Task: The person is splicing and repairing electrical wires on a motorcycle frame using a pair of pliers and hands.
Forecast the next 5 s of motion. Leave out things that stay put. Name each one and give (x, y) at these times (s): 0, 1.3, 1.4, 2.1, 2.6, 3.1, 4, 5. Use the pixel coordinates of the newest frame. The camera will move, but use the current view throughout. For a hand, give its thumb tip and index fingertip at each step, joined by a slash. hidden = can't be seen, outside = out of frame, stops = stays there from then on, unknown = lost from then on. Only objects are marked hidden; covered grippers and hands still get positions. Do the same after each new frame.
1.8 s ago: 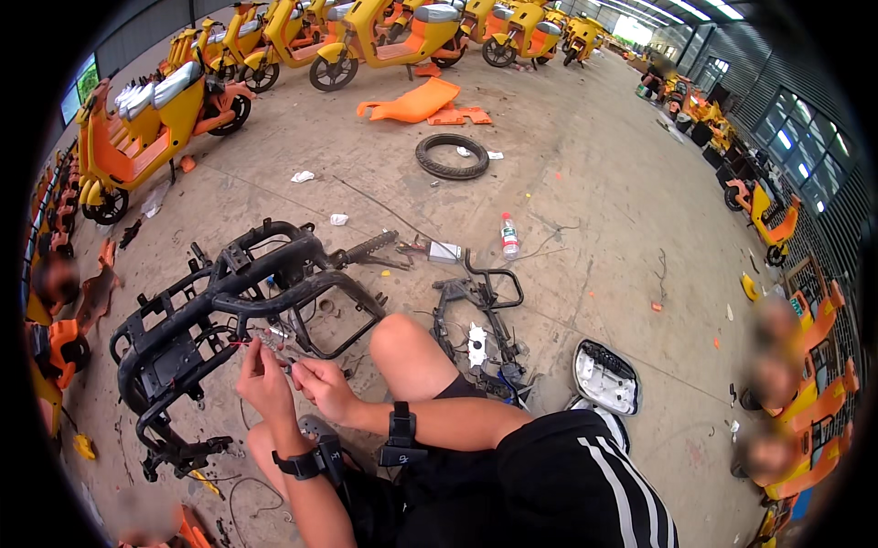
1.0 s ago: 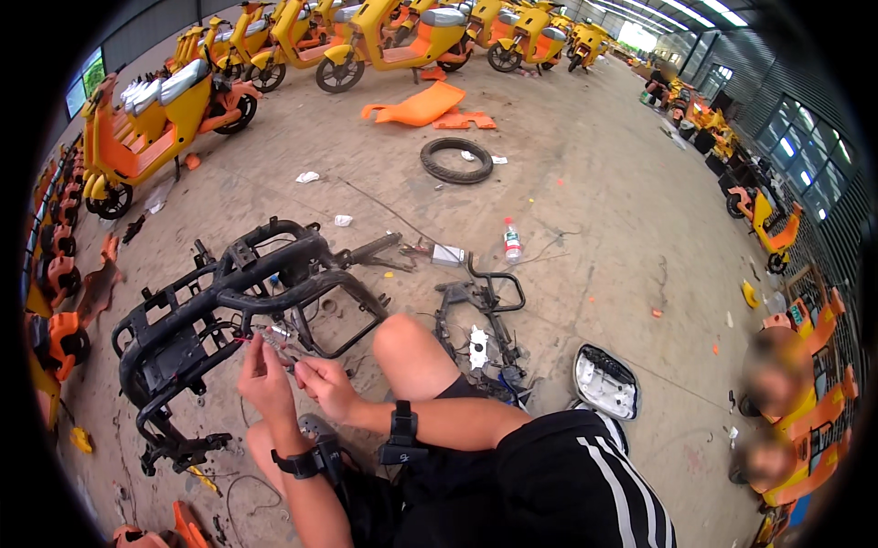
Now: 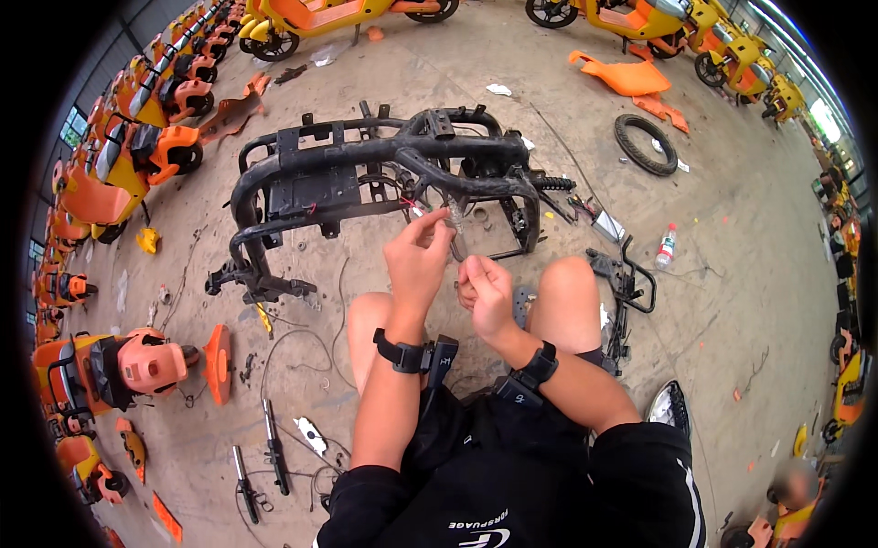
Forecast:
left hand: (442, 223)/(444, 214) (433, 222)/(430, 212) (434, 221)/(431, 209) (431, 226)/(428, 219) stops

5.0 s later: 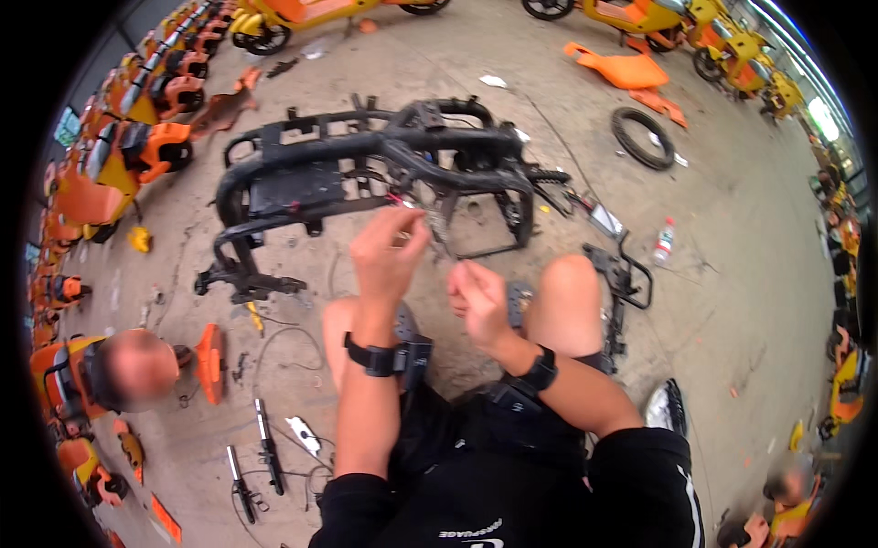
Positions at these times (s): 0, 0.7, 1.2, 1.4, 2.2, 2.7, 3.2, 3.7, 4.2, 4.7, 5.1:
metal pliers with red handles: (444, 247) (441, 243) (439, 244) (436, 245) (440, 245) (445, 230) (422, 223) (406, 249) (392, 252) (385, 249) (398, 246)
left hand: (412, 222)/(411, 214) (400, 220)/(401, 205) (408, 223)/(411, 214) (405, 220)/(407, 213) (433, 246)/(436, 248) (453, 244)/(453, 242) (419, 236)/(416, 235) (419, 258)/(389, 270) (406, 258)/(380, 273) (400, 251)/(374, 269) (410, 251)/(384, 267)
right hand: (455, 266)/(448, 291) (454, 263)/(450, 288) (449, 266)/(446, 293) (445, 267)/(442, 291) (460, 259)/(451, 281) (446, 260)/(436, 252) (470, 215)/(461, 205) (425, 233)/(399, 222) (410, 246)/(399, 230) (401, 242)/(397, 225) (408, 219)/(406, 207)

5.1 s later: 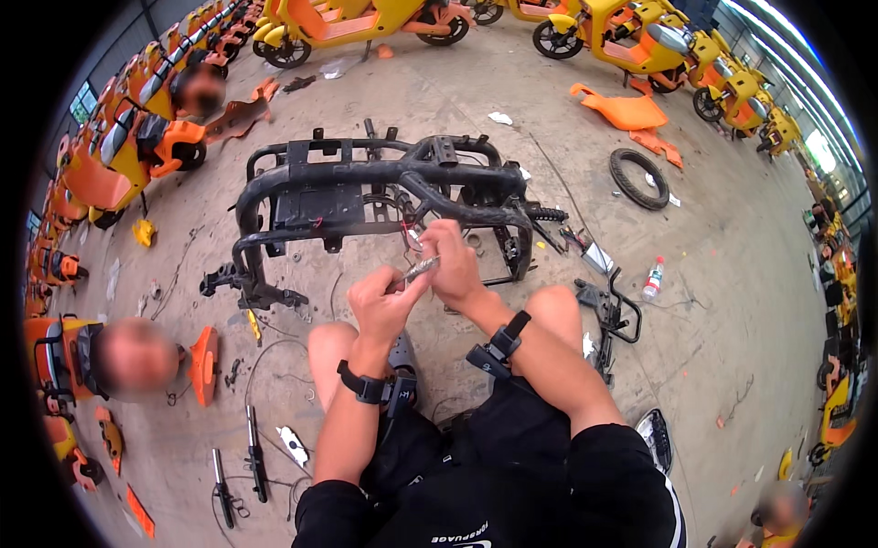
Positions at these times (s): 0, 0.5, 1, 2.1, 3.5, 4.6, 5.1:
metal pliers with red handles: (416, 271) (421, 275) (420, 277) (415, 276) (426, 274) (431, 269) (436, 265)
left hand: (426, 277)/(401, 289) (432, 280)/(404, 295) (432, 280)/(401, 296) (429, 279)/(395, 298) (438, 283)/(408, 292) (440, 280)/(414, 286) (442, 272)/(428, 278)
right hand: (426, 248)/(426, 237) (438, 265)/(422, 249) (425, 259)/(424, 250) (450, 229)/(454, 229) (418, 256)/(410, 239) (422, 255)/(413, 241) (429, 249)/(417, 247)

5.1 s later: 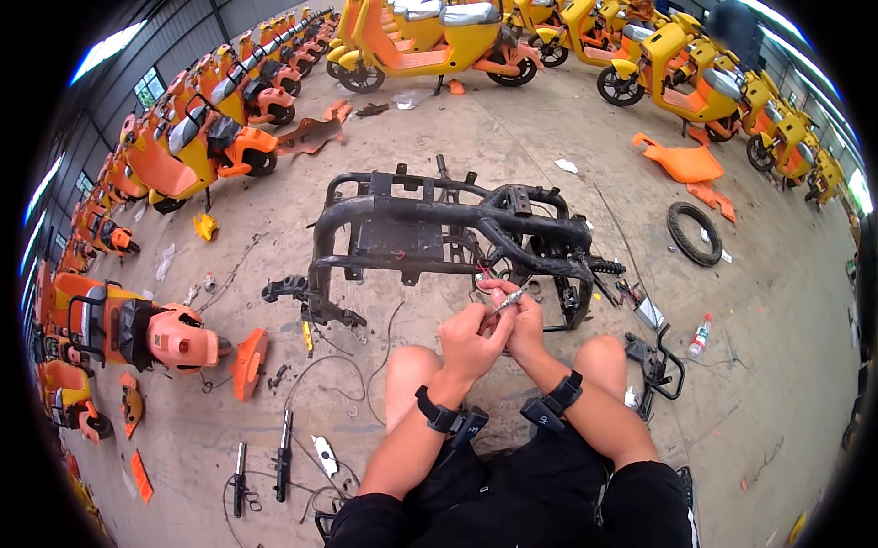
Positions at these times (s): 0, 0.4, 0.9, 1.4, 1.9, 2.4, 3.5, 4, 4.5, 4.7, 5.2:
metal pliers with red handles: (502, 306) (511, 298) (523, 295) (525, 293) (523, 296) (522, 293) (514, 284) (515, 281) (515, 300) (515, 291) (512, 290)
left hand: (507, 313)/(493, 316) (508, 312)/(500, 310) (517, 312)/(511, 301) (523, 312)/(517, 300) (517, 319)/(515, 314) (503, 289)/(503, 270) (507, 280)/(506, 275) (524, 285)/(514, 277) (513, 279)/(508, 276) (511, 279)/(510, 275) (500, 276)/(500, 268)
right hand: (496, 289)/(485, 286) (498, 290)/(493, 277) (529, 312)/(512, 303) (530, 298)/(515, 294) (527, 296)/(513, 296) (523, 294)/(509, 294) (515, 291)/(507, 291) (514, 296)/(515, 293) (518, 301)/(496, 316) (520, 296)/(503, 319) (514, 299)/(494, 307)

